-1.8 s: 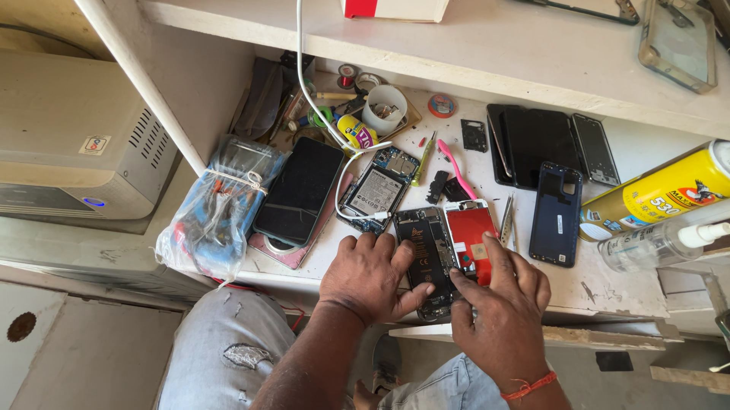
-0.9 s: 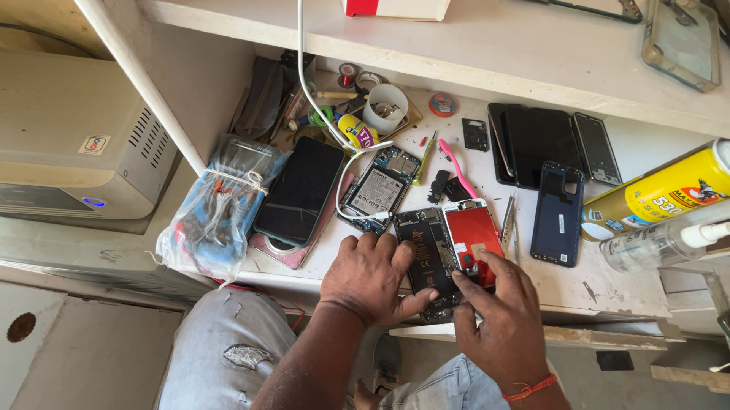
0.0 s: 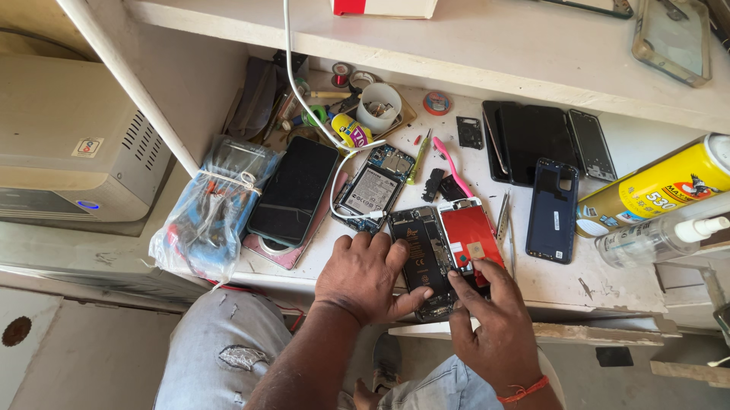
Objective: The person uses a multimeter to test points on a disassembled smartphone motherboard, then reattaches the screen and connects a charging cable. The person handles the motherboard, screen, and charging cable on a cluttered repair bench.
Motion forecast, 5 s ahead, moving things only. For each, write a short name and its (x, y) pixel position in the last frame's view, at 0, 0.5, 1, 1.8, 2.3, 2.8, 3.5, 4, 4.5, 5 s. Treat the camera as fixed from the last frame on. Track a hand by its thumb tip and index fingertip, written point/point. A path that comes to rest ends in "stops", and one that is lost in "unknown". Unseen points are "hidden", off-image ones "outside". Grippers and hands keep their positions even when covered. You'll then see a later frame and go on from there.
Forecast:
right hand: (462, 306)/(452, 273) (462, 302)/(454, 272) (459, 297)/(452, 271) (461, 278)/(456, 277) (482, 302)/(466, 275) (473, 300)/(464, 267) (468, 296)/(451, 269) (458, 298)/(448, 272) (448, 295)/(448, 283) (466, 287)/(450, 276)

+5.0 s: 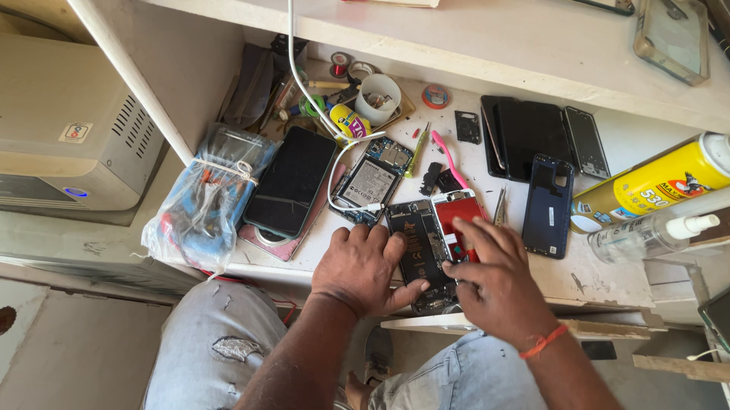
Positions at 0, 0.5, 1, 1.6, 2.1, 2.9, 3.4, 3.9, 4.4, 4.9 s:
red-backed phone screen: (460, 220) (460, 219) (461, 210) (462, 224) (463, 216) (469, 229) stops
right hand: (464, 280)/(448, 269) (459, 285)/(446, 270) (443, 286)/(442, 281) (455, 294)/(443, 268) (447, 279)/(446, 276) (449, 298)/(451, 269) (459, 291)/(457, 266) (467, 289)/(464, 270) (460, 282)/(456, 260) (464, 281)/(464, 257)

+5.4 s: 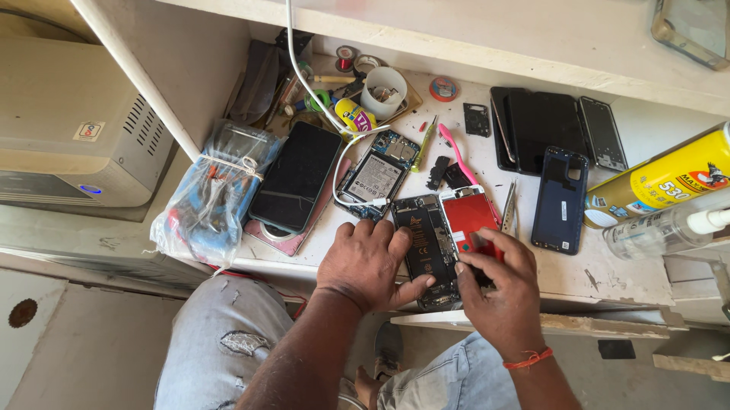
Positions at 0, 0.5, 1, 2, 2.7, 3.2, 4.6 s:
right hand: (461, 268)/(463, 255) (461, 279)/(468, 257) (464, 272)/(472, 251) (469, 276)/(455, 259) (482, 270)/(498, 239) (468, 268)/(491, 235) (456, 278)/(461, 244)

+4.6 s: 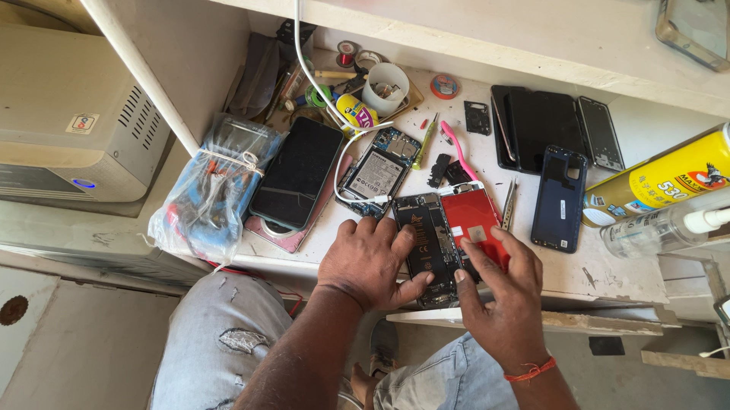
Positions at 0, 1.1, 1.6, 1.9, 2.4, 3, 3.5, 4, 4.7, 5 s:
red-backed phone screen: (474, 225) (474, 224) (473, 224) (474, 225) (474, 225) (473, 224) (471, 222) (470, 218) (468, 216) (465, 212)
left hand: (427, 282)/(404, 234) (427, 282)/(404, 234) (427, 281)/(404, 234) (427, 281)/(404, 235) (426, 280)/(403, 235) (426, 274)/(402, 235) (428, 270)/(402, 236) (427, 330)/(408, 235) stops
right hand: (460, 276)/(465, 242) (459, 278)/(468, 243) (461, 276)/(470, 242) (461, 279)/(465, 247) (466, 265)/(469, 245) (466, 260)/(463, 247) (473, 278)/(459, 257) (469, 278)/(455, 257) (469, 277)/(452, 260) (467, 272)/(452, 263)

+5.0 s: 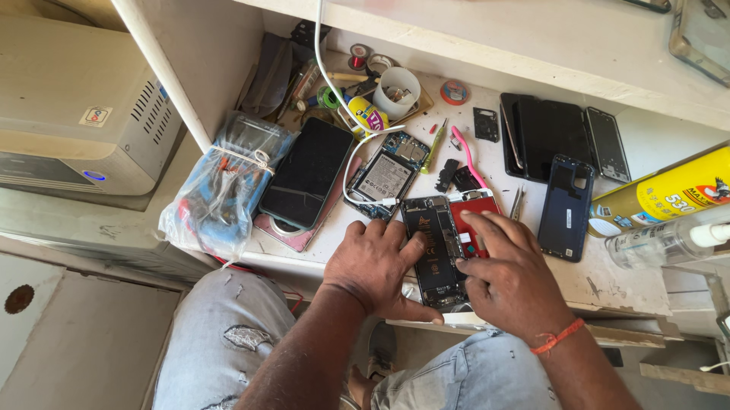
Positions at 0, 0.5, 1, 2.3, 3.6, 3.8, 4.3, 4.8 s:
red-backed phone screen: (474, 218) (478, 198) (482, 228) stops
right hand: (475, 277)/(460, 267) (468, 265)/(465, 268) (476, 295)/(463, 262) (470, 287)/(463, 261) (484, 292)/(460, 264) (484, 289)/(460, 265) (490, 295)/(480, 250) (485, 298)/(468, 258)

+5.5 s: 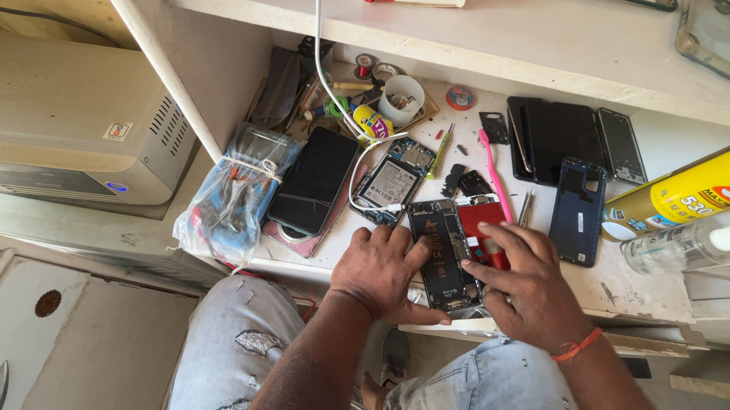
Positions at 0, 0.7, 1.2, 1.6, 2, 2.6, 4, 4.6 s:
red-backed phone screen: (484, 230) (482, 211) (484, 228) (485, 229) (491, 233) (488, 228) (495, 247) (495, 247)
white charging cable: (344, 114) (344, 114) (344, 114) (344, 114) (344, 114) (344, 114) (321, 52) (362, 78)
left hand: (441, 331)/(421, 243) (442, 328)/(421, 244) (441, 329)/(422, 243) (442, 329)/(425, 242) (448, 335)/(427, 241) (445, 314)/(420, 239) (403, 219)/(403, 210) (368, 224)/(371, 218)
right hand: (492, 289)/(466, 267) (472, 282)/(467, 277) (485, 302)/(463, 263) (474, 287)/(459, 263) (489, 304)/(479, 267) (470, 287)/(469, 272) (438, 315)/(441, 311) (468, 327)/(462, 320)

